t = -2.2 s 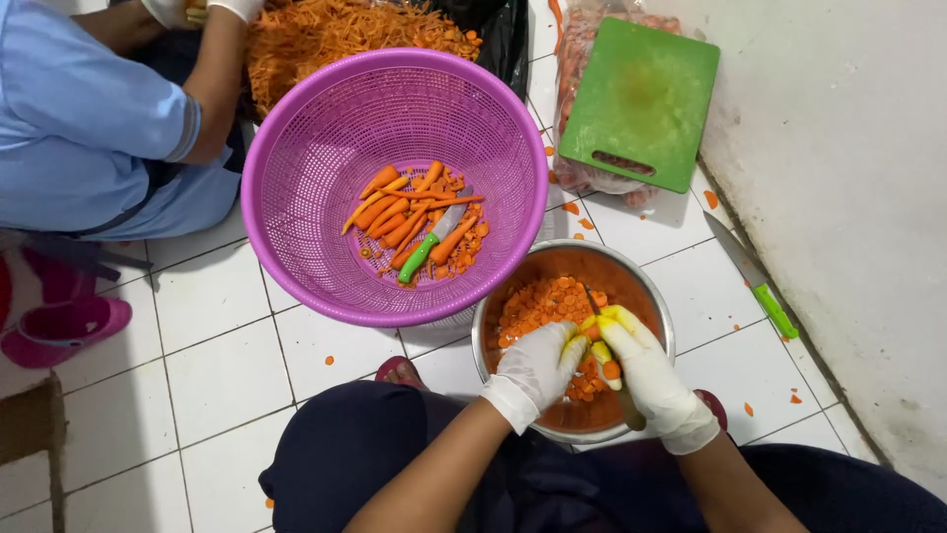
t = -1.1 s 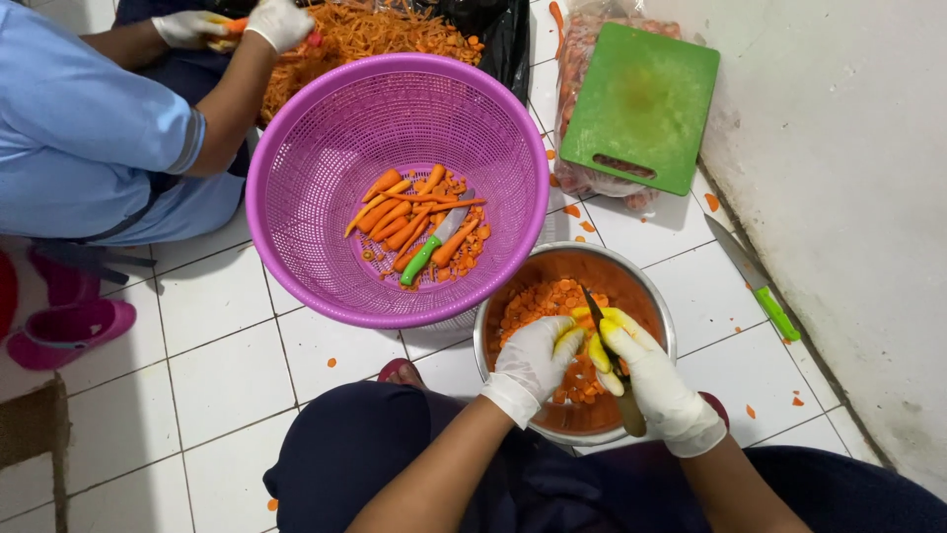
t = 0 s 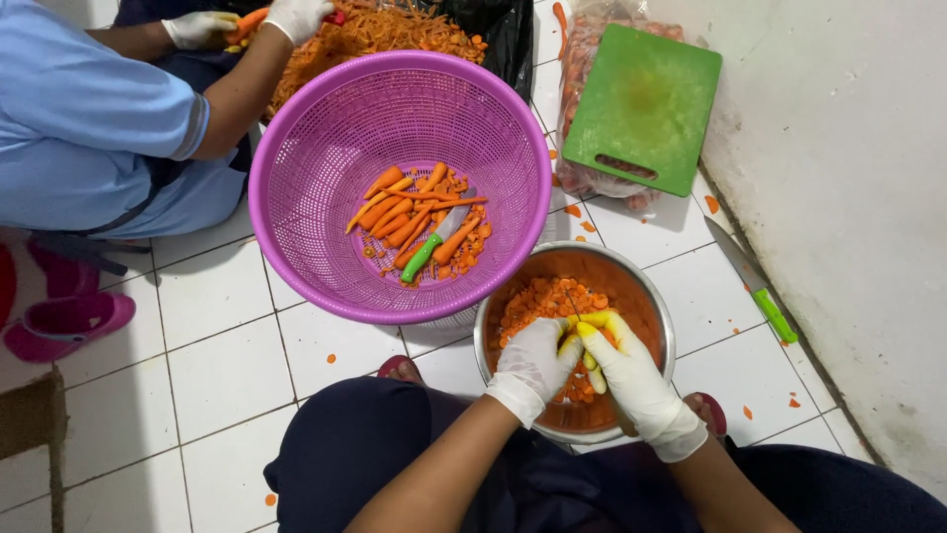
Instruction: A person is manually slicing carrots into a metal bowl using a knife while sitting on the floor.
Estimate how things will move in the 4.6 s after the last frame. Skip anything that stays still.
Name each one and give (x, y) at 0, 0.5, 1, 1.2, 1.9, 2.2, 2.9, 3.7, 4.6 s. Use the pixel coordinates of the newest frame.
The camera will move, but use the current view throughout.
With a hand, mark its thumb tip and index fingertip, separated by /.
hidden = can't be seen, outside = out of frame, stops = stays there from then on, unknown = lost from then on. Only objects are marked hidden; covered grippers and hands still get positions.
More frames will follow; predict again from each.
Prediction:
wooden-handled knife: (599, 360) (592, 357) (587, 344) (589, 363) (599, 339) (606, 288) (610, 415) (522, 334) (474, 258)
large thick carrot: (456, 238) (456, 238) (456, 238) (456, 238) (463, 237) (494, 221) (576, 394) (538, 359) (488, 300)
left hand: (574, 344)/(570, 336) (508, 311)/(517, 302) (371, 261)/(368, 239) (431, 234)/(398, 263) (444, 242)/(447, 238) (508, 234)/(497, 204) (593, 436)/(584, 402) (538, 378)/(531, 346) (487, 256)/(481, 262)
right hand: (586, 328)/(580, 323) (575, 379)/(592, 314) (588, 351)/(575, 323) (576, 367)/(584, 335) (586, 331)/(592, 306) (601, 283)/(592, 261) (604, 454)/(590, 360) (522, 360)/(525, 358) (482, 297)/(475, 256)

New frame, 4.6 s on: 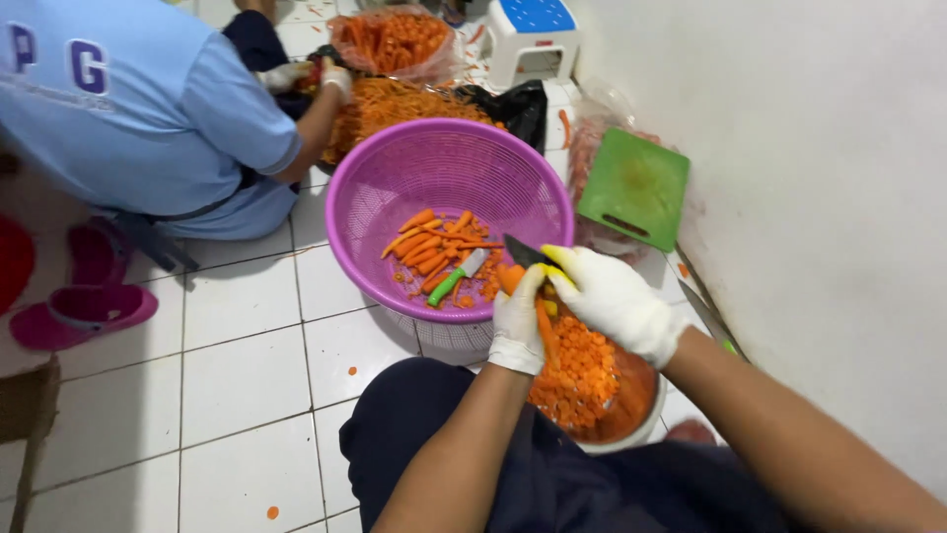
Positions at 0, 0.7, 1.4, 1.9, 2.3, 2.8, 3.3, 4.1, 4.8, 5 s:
wooden-handled knife: (539, 262) (614, 442) (562, 388) (562, 380) (627, 367) (661, 410) (647, 426) (653, 400) (645, 398) (636, 400)
large thick carrot: (533, 308) (546, 352) (556, 341) (563, 335) (603, 351) (612, 389) (620, 395) (626, 382) (632, 385) (625, 391)
left hand: (542, 268)/(533, 276) (549, 323)/(548, 319) (547, 334)/(548, 319) (559, 341)/(565, 328) (607, 372)/(592, 345) (631, 437)/(608, 386) (652, 443)/(610, 388) (652, 420)/(621, 375) (649, 414)/(615, 396) (636, 419)/(590, 396)
right hand: (553, 280)/(545, 255) (742, 429)/(720, 414) (562, 408)/(569, 391) (568, 395)/(567, 396) (619, 370)/(617, 376) (655, 435)/(652, 427) (640, 453)/(640, 421) (657, 434)/(651, 412) (637, 430)/(631, 417) (631, 428)/(627, 419)

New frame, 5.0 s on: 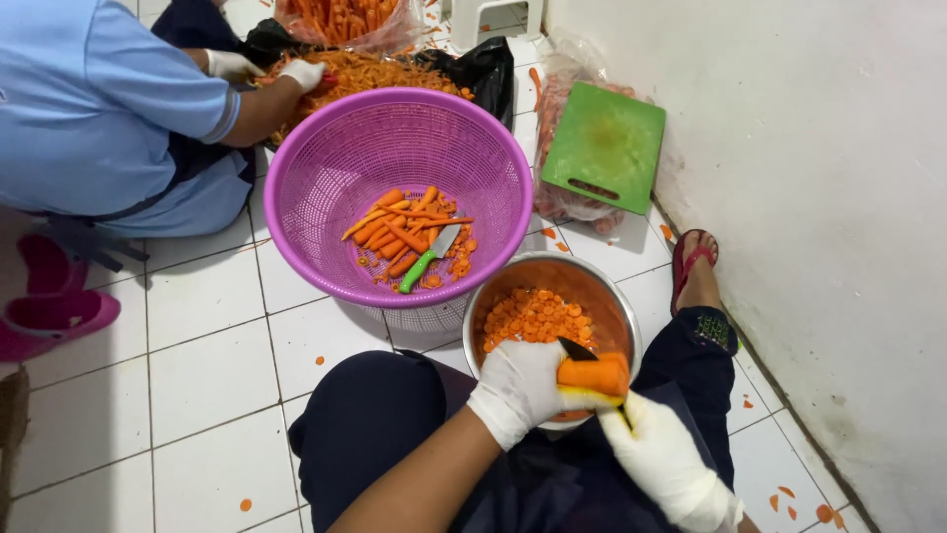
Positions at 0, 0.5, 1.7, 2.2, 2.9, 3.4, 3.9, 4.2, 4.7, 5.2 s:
wooden-handled knife: (604, 385) (684, 359) (606, 343) (605, 348) (600, 338) (602, 339) (605, 337) (605, 317) (599, 308) (594, 300)
large thick carrot: (590, 376) (588, 346) (577, 336) (567, 323) (561, 314) (564, 311) (573, 318) (581, 319) (578, 321) (555, 306)
left hand: (603, 407)/(555, 382) (590, 373)/(578, 348) (578, 357)/(553, 348) (570, 339)/(548, 335) (568, 327)/(545, 324) (569, 325)/(545, 324) (580, 335)/(553, 331) (594, 338)/(569, 330) (590, 338)/(565, 323) (559, 319)/(539, 302)
right hand: (603, 413)/(600, 402) (661, 371)/(670, 305) (609, 307)/(602, 322) (609, 322)/(591, 298) (608, 302)/(585, 335) (608, 313)/(586, 293) (610, 306)/(593, 291) (610, 305)/(592, 291) (588, 301)/(576, 306) (600, 311)/(592, 277)

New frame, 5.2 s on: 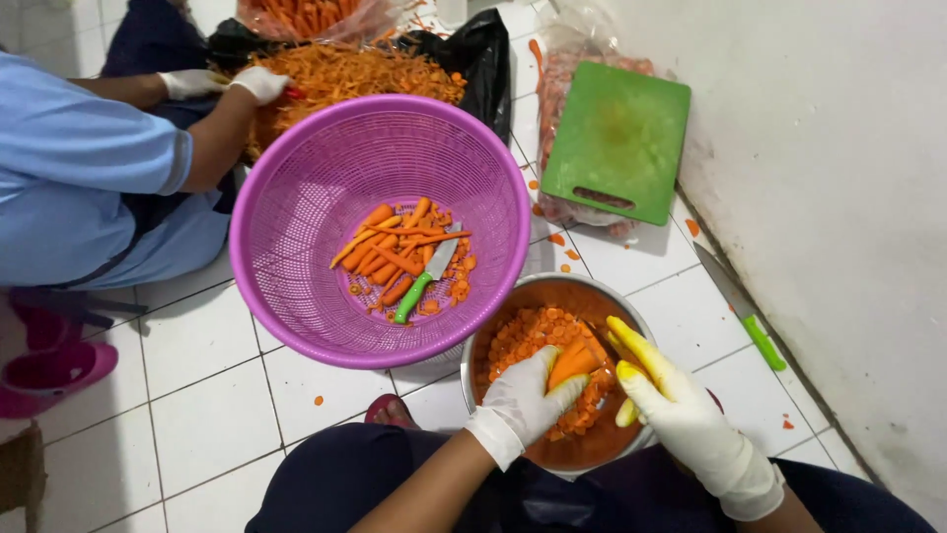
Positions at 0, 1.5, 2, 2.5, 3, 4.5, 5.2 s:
wooden-handled knife: (618, 363) (613, 379) (596, 342) (601, 377) (591, 340) (594, 337) (639, 371)
large thick carrot: (573, 364) (579, 368) (593, 390) (573, 365) (584, 385) (569, 360) (554, 343)
left hand: (578, 387)/(553, 355) (593, 390)/(570, 360) (600, 415)/(578, 383) (587, 386)/(566, 362) (592, 407)/(574, 375) (578, 378)/(557, 351) (567, 359)/(547, 331)
right hand: (627, 381)/(616, 331) (624, 394)/(604, 339) (607, 357)/(591, 361) (609, 382)/(598, 334) (599, 347)/(591, 351) (600, 341)/(595, 317) (621, 360)/(608, 317)

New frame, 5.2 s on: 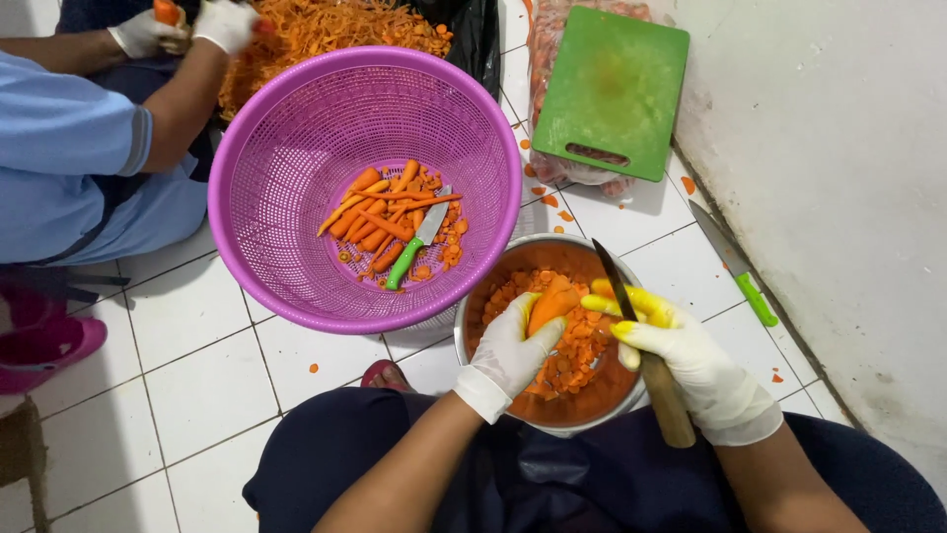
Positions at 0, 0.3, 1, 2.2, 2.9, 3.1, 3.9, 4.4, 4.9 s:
wooden-handled knife: (639, 338) (636, 363) (587, 326) (588, 305) (586, 331) (581, 327) (580, 306) (590, 301) (605, 346)
large thick carrot: (552, 309) (561, 314) (569, 341) (590, 354) (566, 329) (566, 335) (574, 328) (576, 336) (562, 322)
left hand: (565, 326)/(545, 298) (574, 331)/(554, 304) (582, 359)/(563, 330) (602, 376)/(581, 352) (578, 349)/(558, 335) (575, 353)/(557, 336) (581, 347)/(558, 332) (592, 356)/(574, 331) (580, 338)/(552, 312)
right hand: (621, 326)/(608, 282) (628, 324)/(605, 287) (587, 335)/(585, 306) (592, 315)/(582, 312) (594, 343)/(577, 303) (586, 336)/(576, 309) (591, 312)/(584, 298) (597, 305)/(590, 302) (608, 335)/(589, 293)

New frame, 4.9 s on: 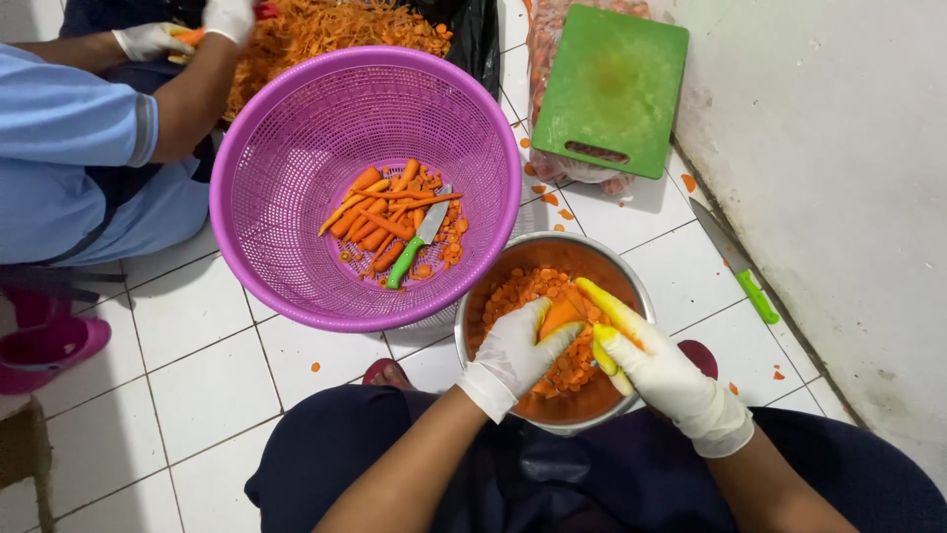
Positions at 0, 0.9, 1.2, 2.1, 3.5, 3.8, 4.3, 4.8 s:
wooden-handled knife: (604, 341) (605, 330) (589, 323) (607, 332) (609, 340) (613, 347) (615, 348) (607, 327)
large thick carrot: (561, 317) (567, 314) (565, 319) (568, 313) (568, 313) (584, 325) (569, 314) (586, 331)
left hand: (579, 332)/(551, 307) (574, 337)/(561, 309) (579, 341)/(561, 314) (581, 335)/(564, 319) (578, 333)/(561, 319) (592, 347)/(577, 329) (581, 332)/(562, 322) (595, 350)/(582, 331)
right hand: (607, 330)/(588, 288) (605, 317)/(584, 283) (594, 324)/(583, 281) (607, 316)/(589, 281) (604, 318)/(588, 281) (601, 297)/(594, 292) (606, 316)/(587, 282) (599, 297)/(593, 293)

